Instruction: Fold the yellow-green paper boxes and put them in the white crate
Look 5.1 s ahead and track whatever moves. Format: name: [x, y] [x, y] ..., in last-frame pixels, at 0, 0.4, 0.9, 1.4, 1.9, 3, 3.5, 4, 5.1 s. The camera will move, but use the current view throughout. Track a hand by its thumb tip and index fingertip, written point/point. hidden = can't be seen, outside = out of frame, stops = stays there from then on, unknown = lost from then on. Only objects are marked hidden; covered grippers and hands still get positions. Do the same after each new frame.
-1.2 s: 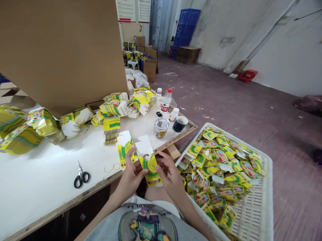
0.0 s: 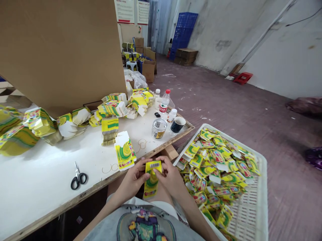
yellow-green paper box: [152, 179] [161, 182] [188, 194] [188, 194] [188, 194] [188, 194] hidden hidden hidden
yellow-green paper box: [125, 151] [125, 151] [127, 151] [130, 165] [138, 164] [147, 178] [177, 174] hidden hidden
yellow-green paper box: hidden hidden hidden [117, 150] [117, 150] [117, 150] [123, 149] [134, 153] [144, 178]
left hand: [152, 174]/[153, 160] [154, 174]/[154, 160] [133, 170]/[135, 156] [124, 162]/[135, 159] [136, 164]/[131, 152] [147, 174]/[148, 158] [133, 167]/[135, 155] [128, 160]/[126, 148] [143, 176]/[142, 161]
right hand: [155, 170]/[155, 161] [167, 168]/[163, 163] [138, 156]/[139, 157] [138, 162]/[139, 161] [143, 166]/[145, 163] [150, 169]/[149, 161] [170, 164]/[172, 160] [141, 153]/[141, 153] [150, 165]/[147, 165]

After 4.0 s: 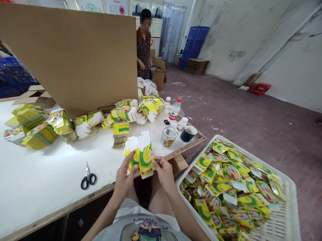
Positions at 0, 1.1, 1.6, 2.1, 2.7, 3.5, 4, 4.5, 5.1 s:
yellow-green paper box: [145, 159] [157, 185] [158, 181] [160, 184] [191, 185] hidden hidden hidden hidden
yellow-green paper box: [131, 151] [131, 151] [131, 151] [131, 151] [136, 153] [146, 160] [144, 165] [152, 171] [161, 191]
left hand: [138, 165]/[137, 153] [155, 183]/[153, 168] [156, 179]/[156, 164] [158, 182]/[158, 165] [148, 177]/[148, 161] [140, 164]/[139, 154] [144, 163]/[145, 160] [147, 172]/[144, 156] [154, 189]/[146, 157]
right hand: [151, 160]/[151, 160] [162, 173]/[158, 173] [162, 174]/[160, 164] [159, 175]/[159, 162] [181, 174]/[179, 170] [153, 160]/[151, 161] [148, 168]/[148, 167] [157, 170]/[157, 157] [161, 172]/[160, 172]

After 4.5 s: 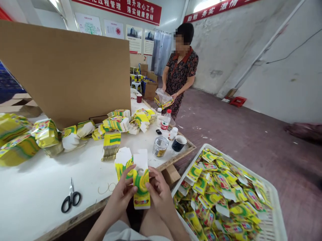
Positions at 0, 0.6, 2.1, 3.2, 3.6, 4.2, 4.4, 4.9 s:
yellow-green paper box: [141, 184] [148, 206] [163, 199] hidden hidden hidden hidden hidden
yellow-green paper box: [123, 165] [123, 165] [123, 165] [144, 182] [148, 183] [156, 207] [154, 201] [158, 203]
left hand: [137, 185]/[134, 168] [143, 204]/[137, 169] [143, 190]/[144, 171] [138, 180]/[141, 176] [141, 182]/[133, 169] [147, 201]/[148, 175] [148, 195]/[148, 176] [150, 195]/[150, 175]
right hand: [147, 183]/[148, 169] [151, 185]/[150, 185] [165, 185]/[160, 180] [145, 180]/[144, 181] unknown

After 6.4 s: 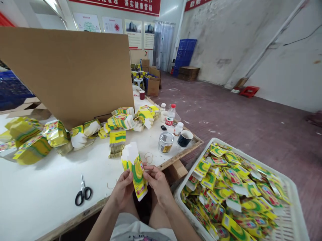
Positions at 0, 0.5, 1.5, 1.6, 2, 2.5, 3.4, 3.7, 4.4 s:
yellow-green paper box: [138, 174] [142, 177] [150, 195] [150, 194] [186, 188] hidden hidden hidden hidden
yellow-green paper box: hidden [130, 162] [130, 162] [130, 162] [132, 165] [141, 169] [140, 180] [145, 181] [149, 197]
left hand: [135, 172]/[140, 168] [141, 175]/[133, 162] [148, 189]/[149, 171] [148, 188]/[149, 170] [144, 184]/[143, 167] [132, 174]/[131, 163] [137, 175]/[140, 169] [141, 175]/[138, 168] [146, 191]/[146, 169]
right hand: [143, 172]/[143, 169] [145, 177]/[147, 169] [151, 181]/[149, 172] [151, 181]/[149, 171] [172, 184]/[169, 179] [146, 167]/[146, 164] [146, 177]/[145, 176] [148, 176]/[148, 178] [158, 174]/[156, 167]

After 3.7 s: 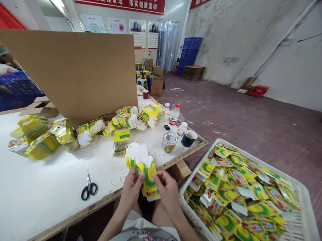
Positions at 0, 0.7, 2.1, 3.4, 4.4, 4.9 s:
yellow-green paper box: [149, 178] [154, 193] hidden [214, 211] stops
yellow-green paper box: [132, 158] [132, 158] [138, 163] [146, 175] [156, 190] [155, 188]
left hand: [145, 172]/[142, 166] [151, 188]/[150, 167] [144, 181]/[144, 164] [143, 172]/[146, 167] [151, 183]/[151, 168] [151, 182]/[151, 168]
right hand: [152, 174]/[152, 176] [163, 172]/[160, 166] [165, 174]/[164, 171] [149, 173]/[148, 172] [165, 168]/[163, 164] [156, 177]/[155, 169]

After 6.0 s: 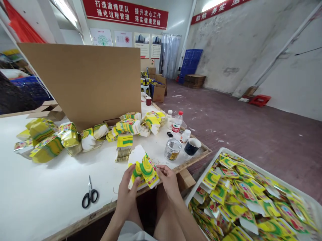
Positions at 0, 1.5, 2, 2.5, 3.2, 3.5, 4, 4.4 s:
yellow-green paper box: [148, 170] [158, 180] [173, 200] [171, 194] [177, 197] [186, 202] hidden hidden
left hand: [140, 176]/[138, 166] [150, 181]/[141, 165] [158, 199]/[153, 174] [160, 194]/[158, 175] [163, 194]/[159, 175] [171, 199]/[167, 179] [147, 182]/[150, 176] [112, 150]/[101, 146]

